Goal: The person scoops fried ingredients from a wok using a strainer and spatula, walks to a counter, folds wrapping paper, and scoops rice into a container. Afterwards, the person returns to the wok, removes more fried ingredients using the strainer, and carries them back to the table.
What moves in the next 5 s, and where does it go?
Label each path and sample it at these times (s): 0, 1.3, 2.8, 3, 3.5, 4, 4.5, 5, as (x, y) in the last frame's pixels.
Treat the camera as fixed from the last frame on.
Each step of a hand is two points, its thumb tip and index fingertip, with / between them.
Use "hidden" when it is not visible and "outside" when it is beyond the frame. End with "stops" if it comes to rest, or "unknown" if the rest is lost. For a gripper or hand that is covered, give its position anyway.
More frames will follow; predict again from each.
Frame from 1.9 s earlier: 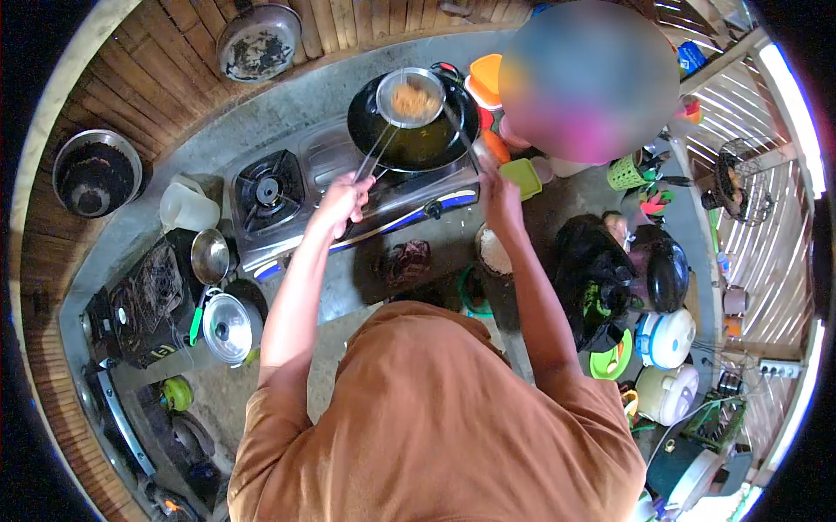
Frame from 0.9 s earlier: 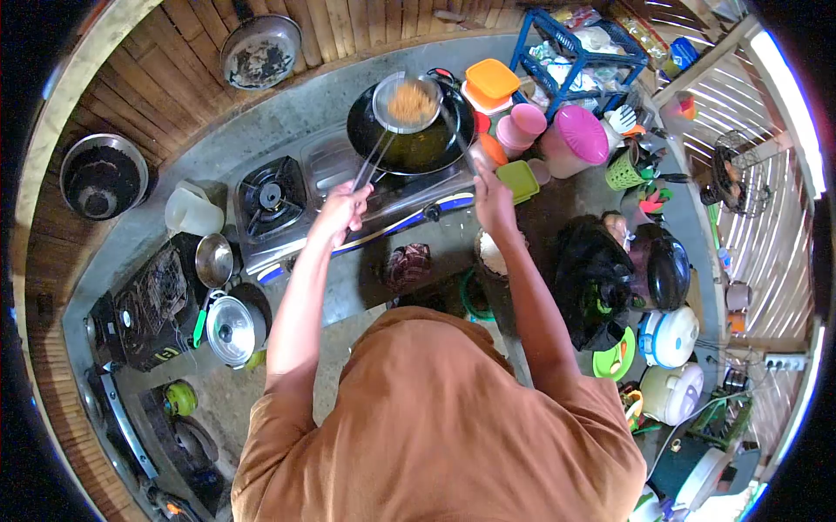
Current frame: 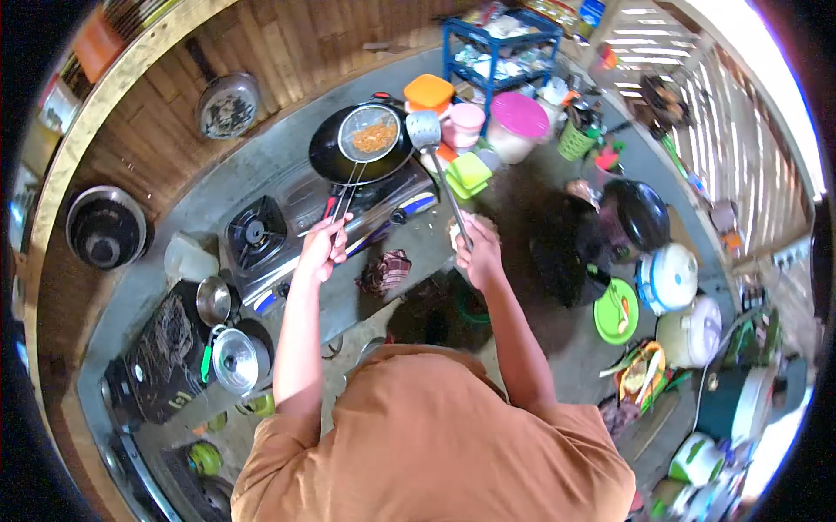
wire mesh strainer with long handle: (364, 147) outside hidden hidden hidden outside outside hidden
long metal spatula: (440, 172) outside hidden hidden hidden hidden hidden hidden
golden fried shreds: (374, 137) outside hidden hidden hidden hidden hidden hidden
left hand: (341, 220)/(349, 217) outside outside outside outside stops
right hand: (468, 223)/(458, 214) outside unknown

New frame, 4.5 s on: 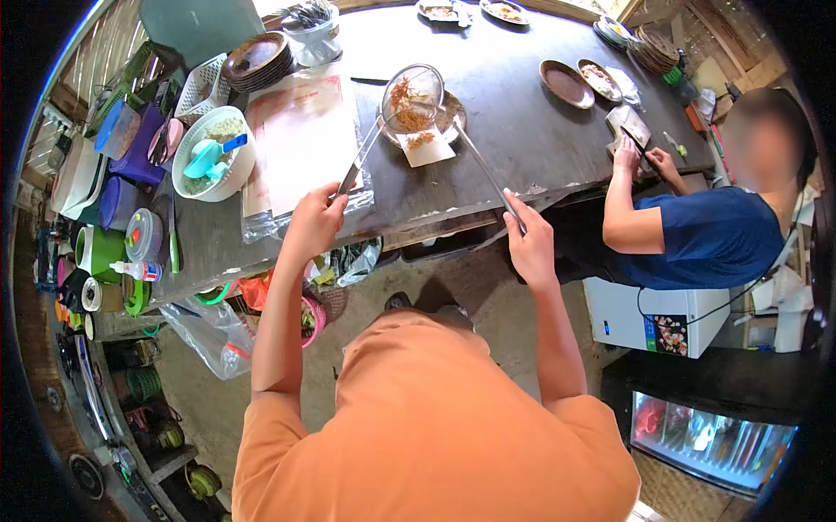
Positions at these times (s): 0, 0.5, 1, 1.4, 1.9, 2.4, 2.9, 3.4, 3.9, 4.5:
golden fried shreds: (410, 114) (413, 118) (417, 121) (416, 124) (418, 133) stops

